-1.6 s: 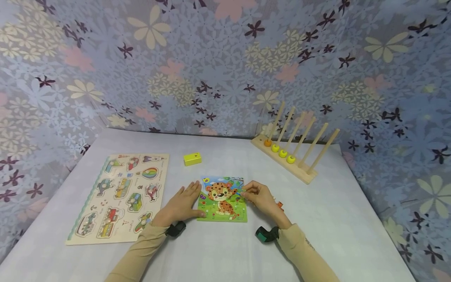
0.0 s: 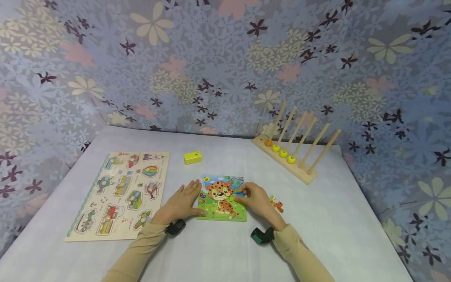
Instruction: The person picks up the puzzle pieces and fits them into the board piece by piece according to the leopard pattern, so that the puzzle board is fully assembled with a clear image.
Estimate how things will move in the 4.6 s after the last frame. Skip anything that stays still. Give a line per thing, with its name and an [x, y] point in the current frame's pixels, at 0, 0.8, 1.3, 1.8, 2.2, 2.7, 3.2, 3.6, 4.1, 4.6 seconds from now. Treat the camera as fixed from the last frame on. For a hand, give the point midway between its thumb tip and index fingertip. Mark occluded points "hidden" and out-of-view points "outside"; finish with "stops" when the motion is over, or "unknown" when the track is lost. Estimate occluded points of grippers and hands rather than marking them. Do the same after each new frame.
green and orange jigsaw piece: [276, 204] [276, 204] [276, 204] [276, 204] [276, 204] [276, 204] [276, 204] [276, 204] [273, 201] [253, 183]
right hand: [242, 195] [242, 196] [240, 197] [243, 195] [240, 197] [241, 200] [246, 192] [277, 189] [274, 196] [255, 181]

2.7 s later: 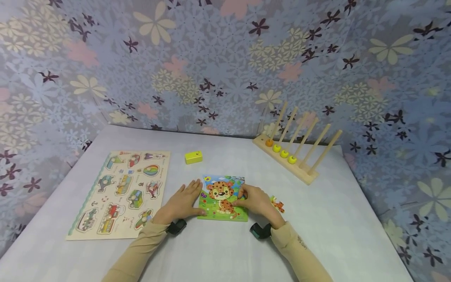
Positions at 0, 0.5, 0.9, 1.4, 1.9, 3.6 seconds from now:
green and orange jigsaw piece: [277, 204] [277, 204] [277, 204] [274, 201] [254, 182] [227, 203]
right hand: [242, 200] [247, 192] [277, 189] [275, 197] [256, 181] [231, 201]

